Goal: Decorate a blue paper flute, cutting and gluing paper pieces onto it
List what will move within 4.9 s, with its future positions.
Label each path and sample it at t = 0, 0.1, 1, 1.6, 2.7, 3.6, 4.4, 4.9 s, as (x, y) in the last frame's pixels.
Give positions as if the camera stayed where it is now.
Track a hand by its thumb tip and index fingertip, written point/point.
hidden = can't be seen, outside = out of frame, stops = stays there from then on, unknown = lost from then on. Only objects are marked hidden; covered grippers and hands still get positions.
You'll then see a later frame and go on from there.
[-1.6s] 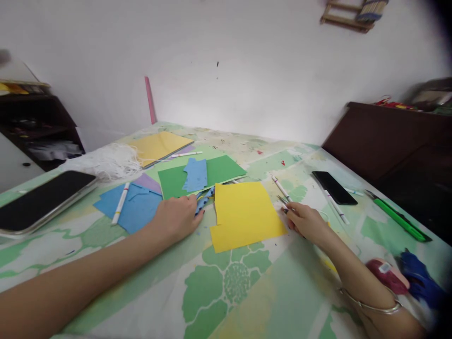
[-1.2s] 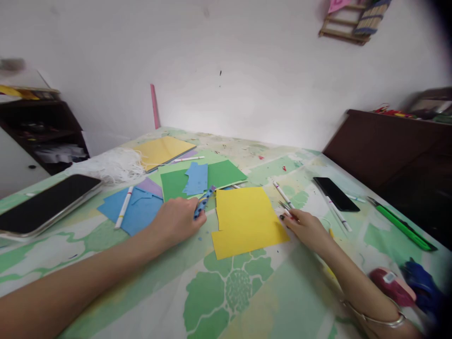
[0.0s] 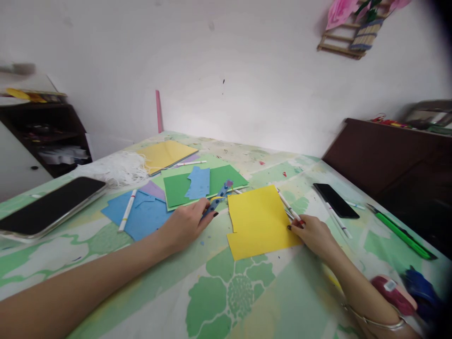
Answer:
blue paper flute: (214, 202) (214, 203) (218, 202) (228, 213) (228, 224) (229, 226) (228, 225) (221, 227)
gold-handled scissors: (292, 217) (292, 217) (292, 217) (303, 229) (285, 232) (284, 232) (284, 233) (279, 236)
white marker with red tip and purple band: hidden hidden (284, 238) (279, 227) stops
left hand: (213, 213)/(209, 212) (213, 213)/(209, 212) (215, 212)/(212, 214) (222, 217)/(220, 219) (221, 228)/(221, 228) (222, 230)/(221, 231) (221, 226)/(220, 227) unknown
right hand: (294, 227)/(294, 231) (294, 227)/(295, 230) (284, 226)/(278, 213) (309, 235)/(309, 231) (272, 238)/(285, 242) (271, 238)/(285, 243) (273, 238)/(286, 246) (270, 242)/(285, 252)

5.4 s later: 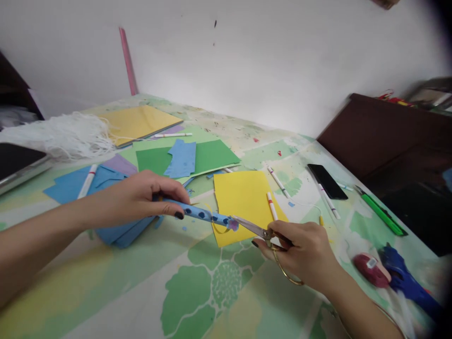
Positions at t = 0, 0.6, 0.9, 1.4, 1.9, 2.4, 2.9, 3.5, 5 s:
blue paper flute: (198, 213) (190, 222) (187, 225) (187, 226) (186, 228) (186, 230) (187, 231) (186, 227) (186, 236)
gold-handled scissors: (268, 235) (258, 245) (257, 248) (256, 251) (256, 253) (255, 254) (256, 254) (257, 250) (254, 258)
left hand: (182, 209)/(187, 206) (176, 215)/(182, 216) (174, 219)/(179, 218) (174, 220)/(180, 220) (173, 222)/(178, 221) (174, 225)/(179, 222) (173, 225)/(179, 222) (174, 221)/(180, 218) (174, 232)/(181, 226)
right hand: (260, 236)/(274, 246) (254, 249)/(266, 251) (255, 252)/(266, 255) (257, 253)/(267, 258) (259, 253)/(262, 256) (255, 255)/(261, 255) (251, 259)/(261, 255) (253, 262)/(262, 252) (250, 265)/(259, 258)

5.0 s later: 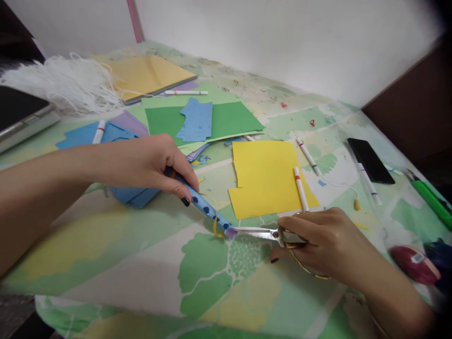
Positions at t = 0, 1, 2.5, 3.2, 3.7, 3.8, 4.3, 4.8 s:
blue paper flute: (203, 204) (202, 204) (202, 204) (216, 186) (223, 186) (223, 186) (226, 162) (207, 128)
gold-handled scissors: (277, 235) (275, 236) hidden (292, 209) (294, 199) (300, 194) (313, 184) (311, 181)
left hand: (190, 198)/(197, 193) (190, 197)/(195, 194) (191, 199)/(195, 195) (201, 180)/(204, 182) (212, 183)/(212, 191) (212, 183)/(211, 190) (217, 165)/(213, 173) (201, 132)/(195, 147)

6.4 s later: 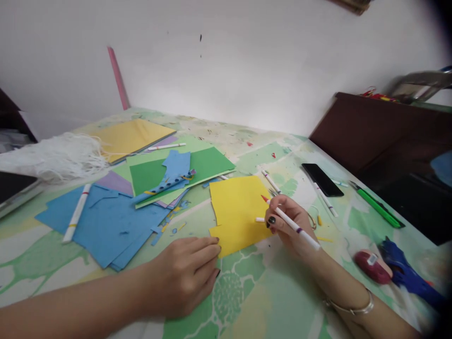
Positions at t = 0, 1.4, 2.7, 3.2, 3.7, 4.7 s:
white marker with red tip and purple band: (293, 225) (265, 223) stops
left hand: (218, 272)/(224, 270) (226, 300)/(237, 280) (227, 301)/(236, 277) (228, 304)/(237, 277) (228, 295)/(237, 273) (227, 304)/(237, 276)
right hand: (269, 218)/(273, 210) (239, 227)/(253, 234) (237, 232)/(251, 237) (240, 231)/(252, 237) stops

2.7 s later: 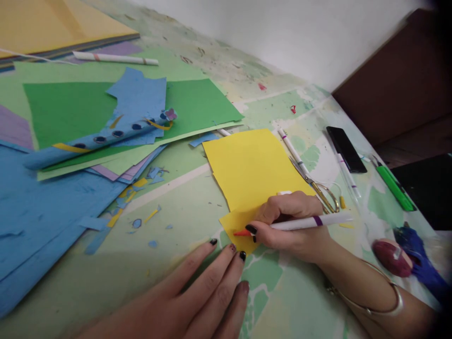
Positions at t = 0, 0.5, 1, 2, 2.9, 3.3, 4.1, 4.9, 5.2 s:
left hand: (226, 319)/(242, 289) (228, 328)/(244, 292) (230, 315)/(244, 286) (228, 327)/(244, 290) (227, 326)/(244, 289) (227, 326)/(244, 290) (226, 331)/(242, 289) (228, 318)/(244, 289) (226, 322)/(244, 290)
right hand: (249, 227)/(271, 236) (252, 224)/(272, 236) (254, 222)/(276, 235) (251, 220)/(273, 233) (254, 218)/(278, 231) (252, 220)/(277, 232) (256, 215)/(282, 228) (257, 216)/(282, 230) (255, 218)/(280, 232)

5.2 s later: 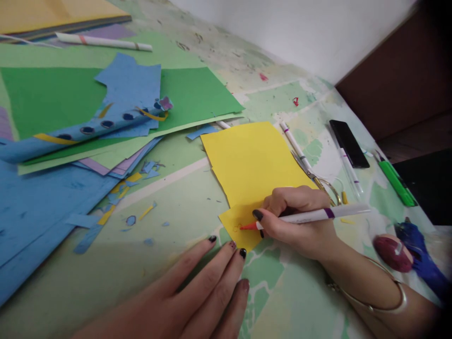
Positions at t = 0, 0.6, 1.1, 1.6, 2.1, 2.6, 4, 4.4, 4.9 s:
right hand: (256, 215)/(282, 229) (255, 218)/(282, 231) (254, 220)/(279, 233) (253, 227)/(281, 238) (257, 214)/(284, 229) (257, 218)/(283, 231) stops

